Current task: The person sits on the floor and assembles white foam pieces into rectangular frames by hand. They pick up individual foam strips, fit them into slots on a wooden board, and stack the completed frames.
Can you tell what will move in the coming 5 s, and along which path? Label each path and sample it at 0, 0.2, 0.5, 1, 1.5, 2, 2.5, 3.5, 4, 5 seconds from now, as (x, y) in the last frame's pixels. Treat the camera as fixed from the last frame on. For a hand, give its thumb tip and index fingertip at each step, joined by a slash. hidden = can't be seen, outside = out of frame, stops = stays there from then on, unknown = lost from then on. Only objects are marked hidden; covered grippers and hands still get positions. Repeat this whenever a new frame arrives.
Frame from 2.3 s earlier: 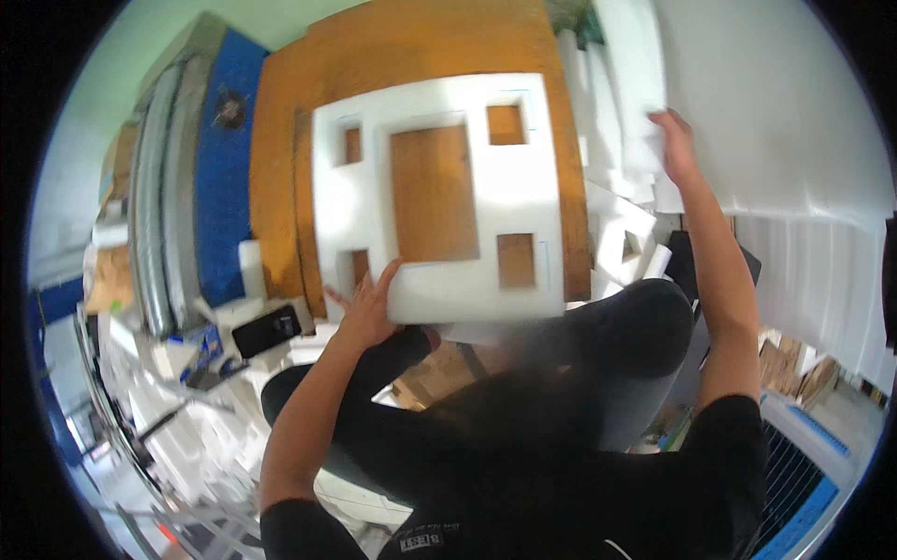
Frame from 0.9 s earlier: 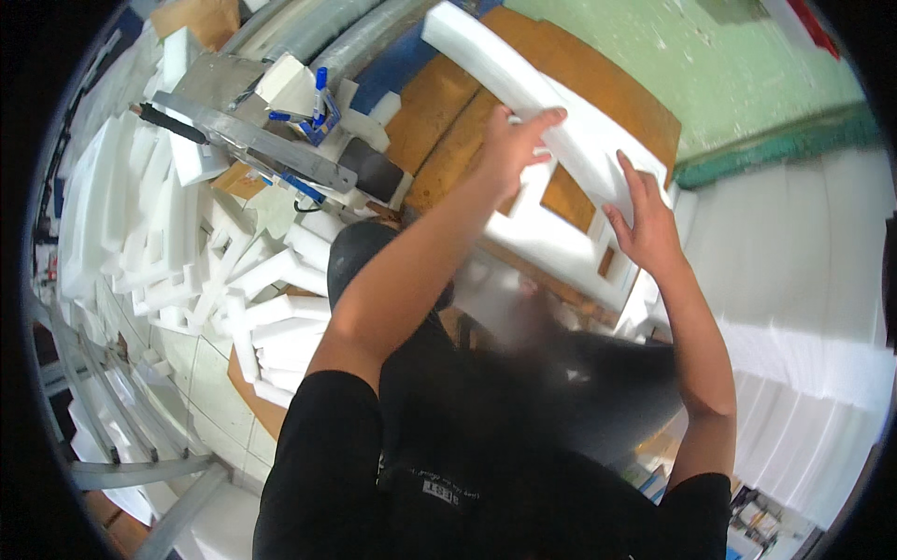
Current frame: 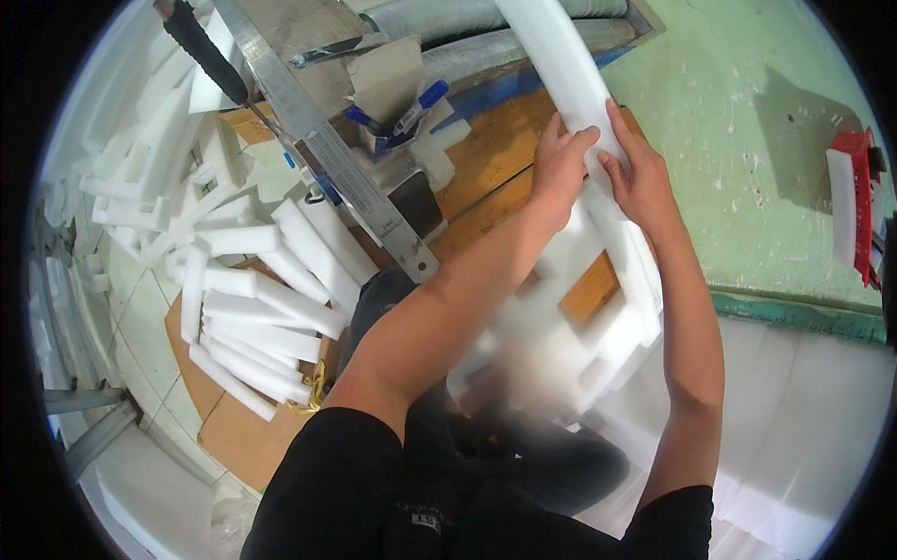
white foam frame with cutouts: (577, 297) (577, 297) (577, 297) (577, 297) (577, 297) (577, 297) (580, 295) (605, 286) stops
long white foam strip: (568, 77) (561, 54) (537, 20) outside outside (578, 55) (662, 160) (571, 309) (570, 309) (566, 316)
left hand: (593, 130)/(575, 115) (575, 122)/(554, 123) (577, 133)/(557, 132) (602, 180)/(607, 181) (628, 246)/(617, 246) (594, 310)/(589, 298) (539, 311)/(561, 301) (556, 242)/(542, 212) (554, 237)/(544, 203) (550, 233)/(546, 203)
right hand: (602, 155)/(610, 102) (589, 112)/(594, 58) (548, 44)/outside outside outside (634, 137)/(633, 85) (702, 245)/(672, 207) (597, 376)/(608, 347) (593, 372)/(604, 343) (586, 379)/(590, 348)

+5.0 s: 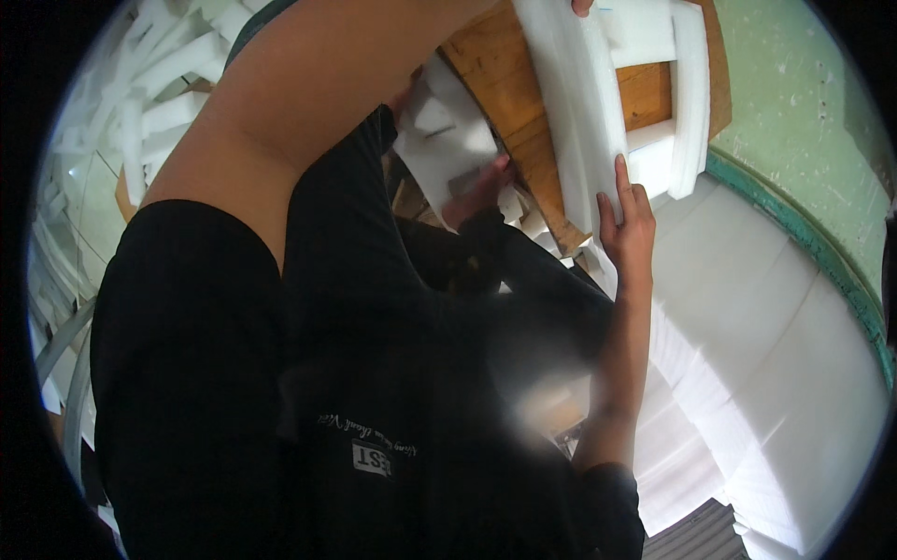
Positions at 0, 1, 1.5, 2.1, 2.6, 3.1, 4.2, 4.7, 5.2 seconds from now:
long white foam strip: (591, 105) (589, 112) (587, 121) (589, 122) (586, 124) (589, 128) (587, 137) (579, 121) (580, 153)
left hand: outside (574, 1)/outside (575, 2)/outside (624, 70)/(643, 23) (614, 104)/(628, 31) (614, 108)/(631, 37) (616, 111)/(640, 40) unknown
right hand: (606, 196)/(620, 155) (595, 184)/(609, 146) (591, 181)/(610, 146) (591, 178)/(610, 144) (596, 169)/(621, 141) (620, 157)/(645, 165) (611, 161)/(647, 180) stops

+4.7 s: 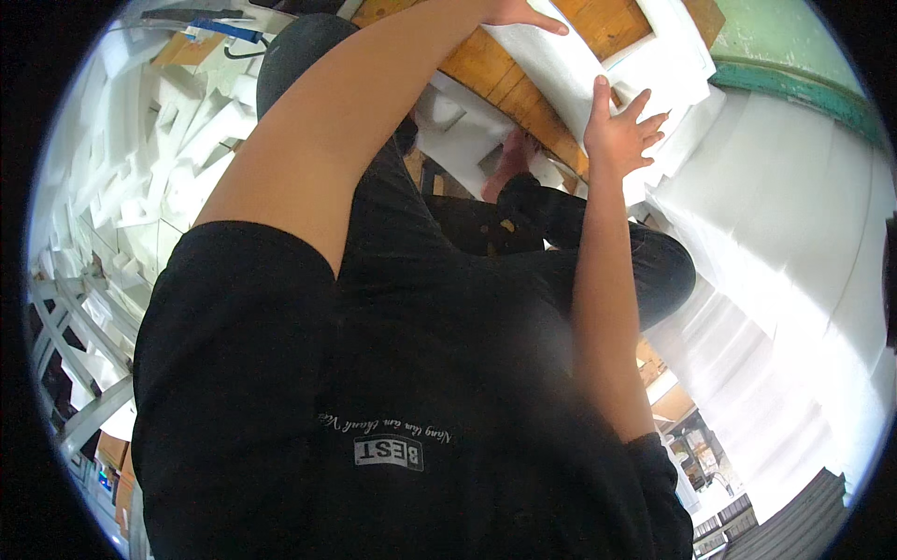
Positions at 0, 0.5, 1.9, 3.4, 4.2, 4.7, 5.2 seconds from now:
white foam frame with cutouts: (610, 35) (610, 35) (610, 35) (610, 35) (592, 11) (595, 9) (608, 34)
long white foam strip: (554, 63) (564, 92) (561, 84) (573, 64) (564, 59) (549, 6) outside
long white foam strip: (680, 35) (680, 35) (680, 35) hidden (697, 17) (797, 76) (795, 94)
right hand: (595, 83)/(651, 98) (596, 83)/(650, 93) (595, 129)/(622, 114) (627, 71)/(664, 76) (703, 34)/(710, 40) (763, 96)/(761, 115) (774, 102)/(770, 120)

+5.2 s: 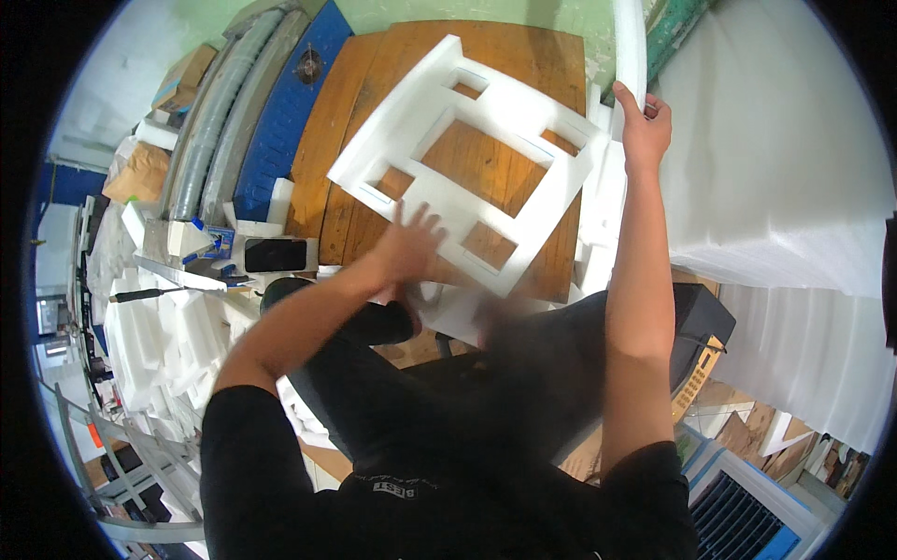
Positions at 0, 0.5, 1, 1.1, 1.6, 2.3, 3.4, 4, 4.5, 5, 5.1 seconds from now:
white foam frame with cutouts: (479, 165) (476, 156) (462, 173) (461, 165) (449, 170) (449, 170) (449, 170) (446, 150) (449, 163) stops
long white foam strip: (392, 106) (414, 80) (470, 64) (460, 61) hidden hidden (463, 75) stops
long white foam strip: (631, 49) (626, 32) (360, 105) (320, 118) (233, 129) (198, 123) (236, 113) (329, 74) (447, 163) (418, 206) (419, 207)
left hand: (440, 274)/(453, 229) (489, 273)/(505, 232) (447, 250)/(450, 221) (454, 247)/(455, 218) (452, 221)/(459, 198) (423, 224)/(430, 199) (435, 228)/(443, 207) (411, 195)/(421, 171) (338, 150)/(340, 139) (371, 174)/(364, 163) (372, 174)/(363, 161)
right hand: (617, 86)/(647, 99) (597, 92)/(606, 86) (447, 157)/(440, 105) (410, 153)/(390, 110) (294, 129)/(259, 112) (196, 129)/(177, 117) (267, 107)/(251, 89) (362, 76)/(376, 90) (536, 213)/(542, 183) (522, 222)/(506, 189) (522, 222)/(504, 191)

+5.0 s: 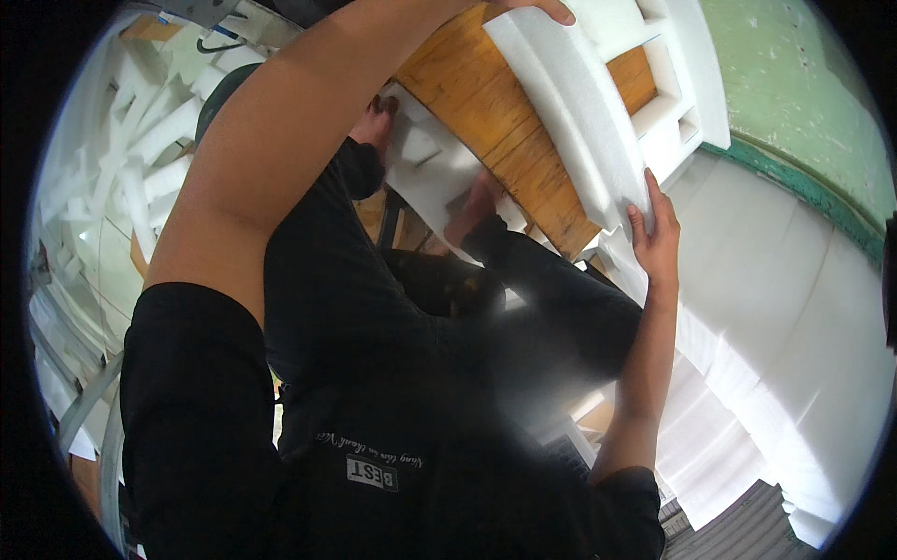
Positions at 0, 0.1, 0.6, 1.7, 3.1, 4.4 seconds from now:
long white foam strip: (589, 112) (587, 113) (586, 111) (587, 132) (587, 151) (577, 133)
left hand: (563, 22)/outside (561, 22)/outside (555, 18)/outside (542, 17)/outside (544, 4)/outside (601, 122)/(604, 47)
right hand: (634, 205)/(648, 173) (633, 205)/(646, 172) (631, 204)/(642, 168) (614, 206)/(618, 167) (603, 193)/(614, 161) (633, 171)/(669, 167)

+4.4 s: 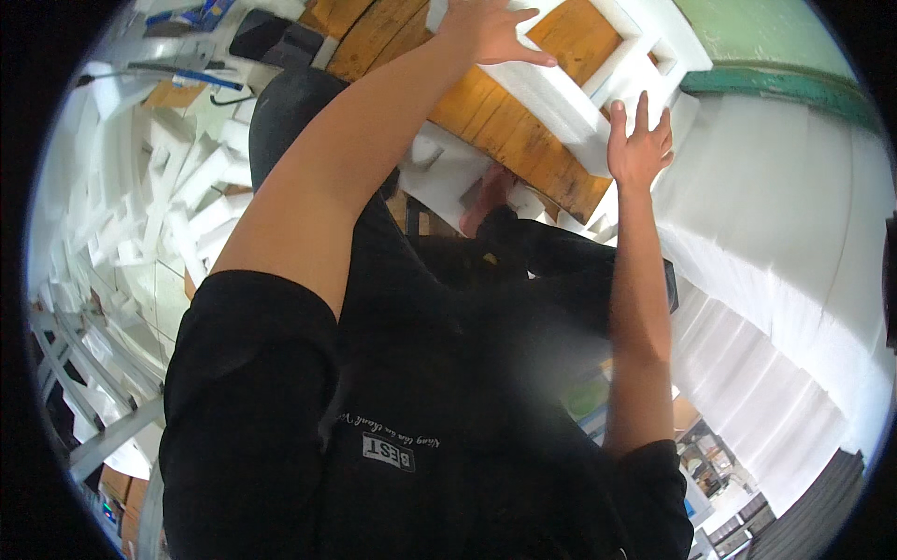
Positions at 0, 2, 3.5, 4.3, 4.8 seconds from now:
left hand: (549, 65)/(531, 4) (556, 65)/(535, 5) (553, 61)/(536, 2) (551, 36)/(533, 3) (549, 36)/(533, 5)

